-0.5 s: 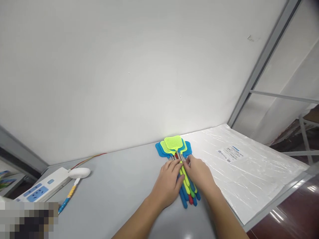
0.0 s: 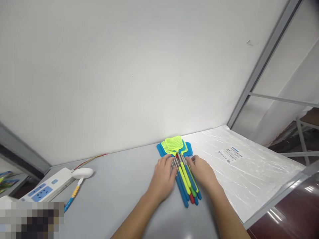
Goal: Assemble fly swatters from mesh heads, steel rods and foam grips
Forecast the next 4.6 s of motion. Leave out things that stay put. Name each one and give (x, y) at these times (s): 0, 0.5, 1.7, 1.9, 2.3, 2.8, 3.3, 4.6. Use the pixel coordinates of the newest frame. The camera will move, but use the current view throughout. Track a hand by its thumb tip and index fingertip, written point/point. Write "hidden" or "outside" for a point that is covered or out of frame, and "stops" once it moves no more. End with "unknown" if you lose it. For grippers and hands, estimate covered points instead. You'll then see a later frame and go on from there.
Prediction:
bunch of blue and green fly swatters: (178, 159) (171, 163) (143, 174) (137, 168) (137, 166) stops
lime green mesh head: (174, 143) (170, 146) (160, 154) (156, 154) stops
right hand: (188, 156)/(191, 164) (183, 169)/(179, 178) (141, 173)/(140, 156) (139, 178)/(140, 155) (137, 172)/(140, 153) (153, 205)/(157, 174) (167, 221)/(167, 192) (172, 227)/(166, 200)

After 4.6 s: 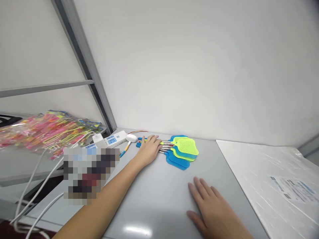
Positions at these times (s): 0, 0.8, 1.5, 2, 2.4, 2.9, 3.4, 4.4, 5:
lime green mesh head: (186, 145) (216, 157) (202, 149) (197, 154) (199, 159) (206, 165) (206, 168) (213, 150) (205, 160)
steel rod: (166, 143) (187, 157) (179, 161) (182, 175) (178, 178) (177, 184) (174, 177) (185, 172) (181, 178)
lime green foam grip: (150, 141) (167, 156) (155, 171) (162, 201) (155, 201) (153, 196) hidden hidden (122, 203)
left hand: (161, 145)/(163, 142) (174, 156)/(173, 156) (176, 162)/(173, 166) (183, 170)/(182, 179) (186, 172)/(184, 183) (185, 179)/(181, 185) (180, 173)/(174, 181) (175, 176)/(172, 181) (172, 182)/(178, 183)
right hand: (189, 210)/(188, 186) (191, 162)/(188, 152) (210, 153)/(200, 147) (206, 160)/(204, 140) (202, 159)/(193, 155) (201, 170)/(200, 170) (208, 158)/(206, 144) (198, 161)/(198, 163) (188, 173)/(186, 172)

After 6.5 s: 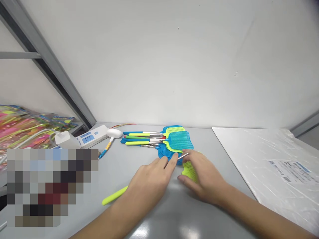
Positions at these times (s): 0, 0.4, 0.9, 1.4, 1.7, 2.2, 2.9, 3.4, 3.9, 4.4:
lime green mesh head: (191, 172) (194, 172) (202, 172) (202, 172) (205, 171) (137, 193) (86, 193) (82, 198) (97, 178) (95, 193)
steel rod: (178, 158) (179, 168) (184, 161) (194, 158) (213, 137) (207, 145) (202, 148) (200, 150) (199, 152) (201, 153)
lime green foam grip: (119, 195) (127, 180) (156, 166) (174, 164) (195, 130) (191, 138) (185, 143) (182, 145) (181, 147) (183, 147)
left hand: (157, 172)/(175, 156) (172, 171)/(176, 162) (176, 168)/(165, 168) (182, 170)/(184, 160) (200, 197)/(211, 185) (144, 219)/(140, 224) (101, 206)/(94, 209) (157, 176)/(153, 160) (122, 186)/(122, 186) (118, 197)/(116, 182)
right hand: (181, 176)/(184, 164) (187, 165)/(191, 168) (197, 158)/(202, 163) (199, 157)/(197, 161) (212, 140)/(207, 141) (205, 148)/(201, 147) (200, 152)/(197, 150) (198, 153)/(194, 152) (198, 155)/(193, 154) (198, 156)/(194, 154)

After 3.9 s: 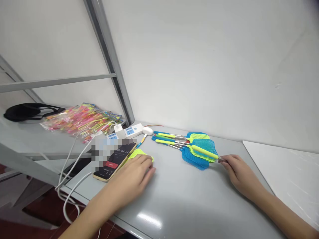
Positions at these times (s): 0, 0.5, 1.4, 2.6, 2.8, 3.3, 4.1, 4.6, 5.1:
lime green mesh head: (140, 158) (134, 170) (133, 166) stops
steel rod: (224, 161) (226, 161) (219, 161) (219, 172) (222, 166) (238, 150) (204, 169) (200, 167) (201, 160)
lime green foam grip: (205, 152) (206, 153) (200, 156) (200, 173) (200, 174) (200, 169) (200, 187) stops
left hand: (155, 169)/(154, 170) (150, 178)/(148, 167) (200, 158)/(192, 150) (209, 168)/(194, 183) (208, 164)/(193, 178) (203, 165)/(194, 179) (203, 179)/(201, 172) (198, 168)/(193, 168) (191, 160)/(188, 164)
right hand: (223, 163)/(217, 162) (222, 163)/(218, 162) (220, 165)/(216, 163) (213, 169)/(216, 174) (216, 164)/(217, 169) (252, 147)/(249, 149) (212, 173)/(208, 172) (210, 172)/(207, 169) (222, 166)/(216, 166)

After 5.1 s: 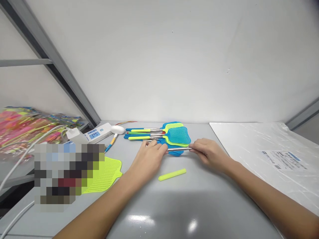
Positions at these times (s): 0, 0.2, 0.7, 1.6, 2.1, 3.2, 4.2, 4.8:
steel rod: (177, 149) (177, 151) (172, 160) (155, 156) (150, 157) stops
lime green foam grip: (172, 175) (172, 175) (172, 175) (147, 159) stops
blue fly swatter: (165, 135) (165, 135) (165, 135) (165, 135) (165, 135) (164, 135) (184, 147) (171, 164)
black smartphone: (71, 175) (71, 175) (71, 175) (71, 175) (71, 175) (71, 175) (71, 175) (77, 172)
white power strip: (83, 139) (83, 139) (83, 139) (83, 139) (83, 139) (83, 139) (83, 139) (80, 146)
left hand: (166, 152)/(164, 157) (166, 155)/(163, 159) (165, 162)/(160, 165) (153, 160)/(153, 159) (160, 163)/(156, 158) (175, 161)/(167, 152) (122, 201)/(127, 185) (86, 174)/(82, 149)
right hand: (193, 150)/(189, 151) (190, 151)/(187, 151) (186, 161)/(183, 156) (186, 159)/(186, 160) (184, 153)/(183, 155) (157, 139)/(160, 138) (166, 150)/(171, 149) (153, 167)/(158, 167)

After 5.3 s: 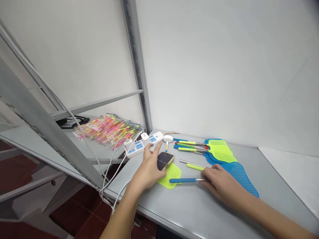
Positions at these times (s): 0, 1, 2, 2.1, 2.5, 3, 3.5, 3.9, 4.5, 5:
lime green mesh head: (169, 175) (169, 175) (172, 169) (172, 169) (171, 169) (169, 171) stops
blue fly swatter: (218, 180) (198, 188) (214, 189) (220, 188) (236, 181) (237, 184) (240, 182) (250, 180) (295, 199) (278, 177)
black smartphone: (159, 165) (153, 162) (149, 166) stops
left hand: (163, 170)/(161, 143) (158, 167)/(155, 144) (180, 171)/(184, 168) (181, 171)/(184, 167) (182, 173)/(184, 172) (185, 176)/(182, 173) (217, 180)/(214, 179) (226, 181)/(219, 185) (270, 203)/(253, 212) (253, 186)/(245, 193)
right hand: (201, 180)/(206, 183) (182, 198)/(182, 194) (200, 197)/(202, 194) (206, 194)/(209, 194) (221, 181)/(223, 183) (222, 182)/(222, 184) (225, 181)/(224, 182) (235, 180)/(236, 188) (273, 198)/(275, 208) (261, 179)/(264, 188)

